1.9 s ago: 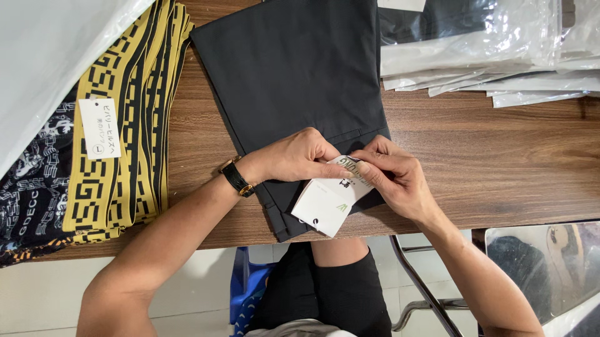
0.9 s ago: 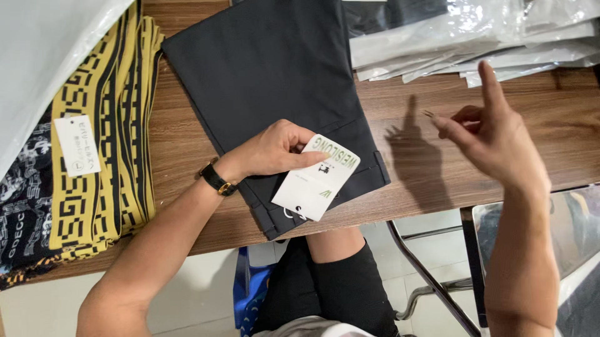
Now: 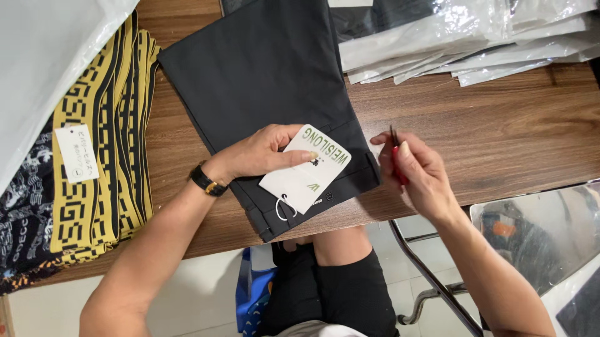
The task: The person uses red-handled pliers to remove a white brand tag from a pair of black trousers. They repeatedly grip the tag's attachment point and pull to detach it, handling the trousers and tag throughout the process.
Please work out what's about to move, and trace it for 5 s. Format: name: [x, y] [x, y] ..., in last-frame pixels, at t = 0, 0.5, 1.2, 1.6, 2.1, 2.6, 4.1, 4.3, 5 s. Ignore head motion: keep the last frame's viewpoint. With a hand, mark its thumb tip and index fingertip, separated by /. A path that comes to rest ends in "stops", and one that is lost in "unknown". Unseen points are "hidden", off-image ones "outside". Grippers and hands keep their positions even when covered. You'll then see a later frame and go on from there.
white WEISILONG brand tag: [306, 169] [298, 176] [293, 182] stops
red-handled pliers: [397, 159] [358, 190] [359, 194] [354, 197] stops
left hand: [312, 158]/[323, 153] [307, 169]/[319, 165] [306, 174]/[320, 168] [307, 176]/[321, 170] [306, 176]/[318, 172] [307, 175]/[319, 171] [309, 170]/[316, 172] stops
right hand: [403, 147]/[375, 146] [364, 173]/[349, 190] [367, 180]/[349, 195] [362, 183]/[344, 201] stops

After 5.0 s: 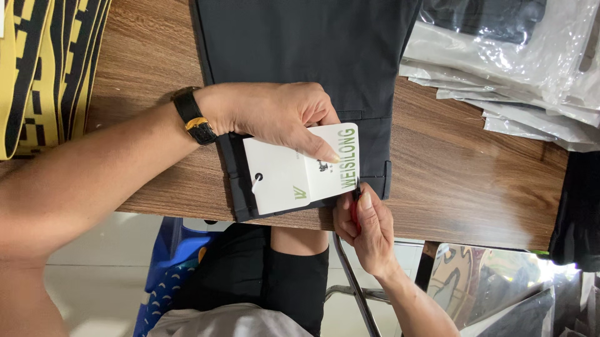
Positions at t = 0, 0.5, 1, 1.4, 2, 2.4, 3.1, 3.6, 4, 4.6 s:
white WEISILONG brand tag: [303, 168] [301, 169] [301, 171] [300, 173] [300, 177] [301, 181] [304, 181] [303, 187] [302, 190] [301, 194]
left hand: [333, 163]/[330, 165] [332, 162]/[328, 166] [331, 164]/[328, 168] [331, 167]/[330, 171] [332, 171]/[333, 173] [331, 174]/[332, 178] [341, 166]/[339, 170] [339, 172]/[332, 178] [338, 174]/[332, 181] [336, 181]/[326, 185]

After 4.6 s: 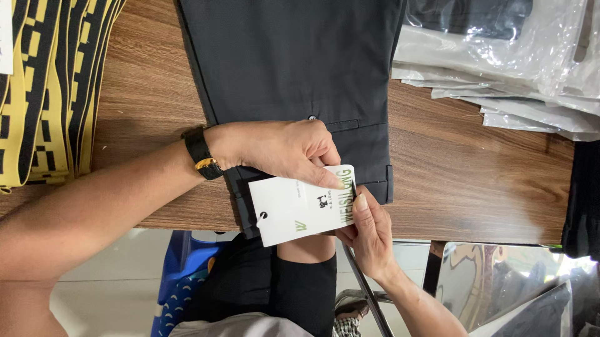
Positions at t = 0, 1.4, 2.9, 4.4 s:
white WEISILONG brand tag: [304, 205] [305, 212] [307, 220] [304, 212]
red-handled pliers: [354, 201] [355, 203] [356, 199] [357, 216]
left hand: [337, 191]/[328, 194] [341, 187]/[338, 191] [344, 195]/[336, 203] [339, 197]/[339, 200]
right hand: [363, 199]/[340, 212] [363, 198]/[342, 213] [365, 200]/[344, 217] [365, 196]/[337, 201]

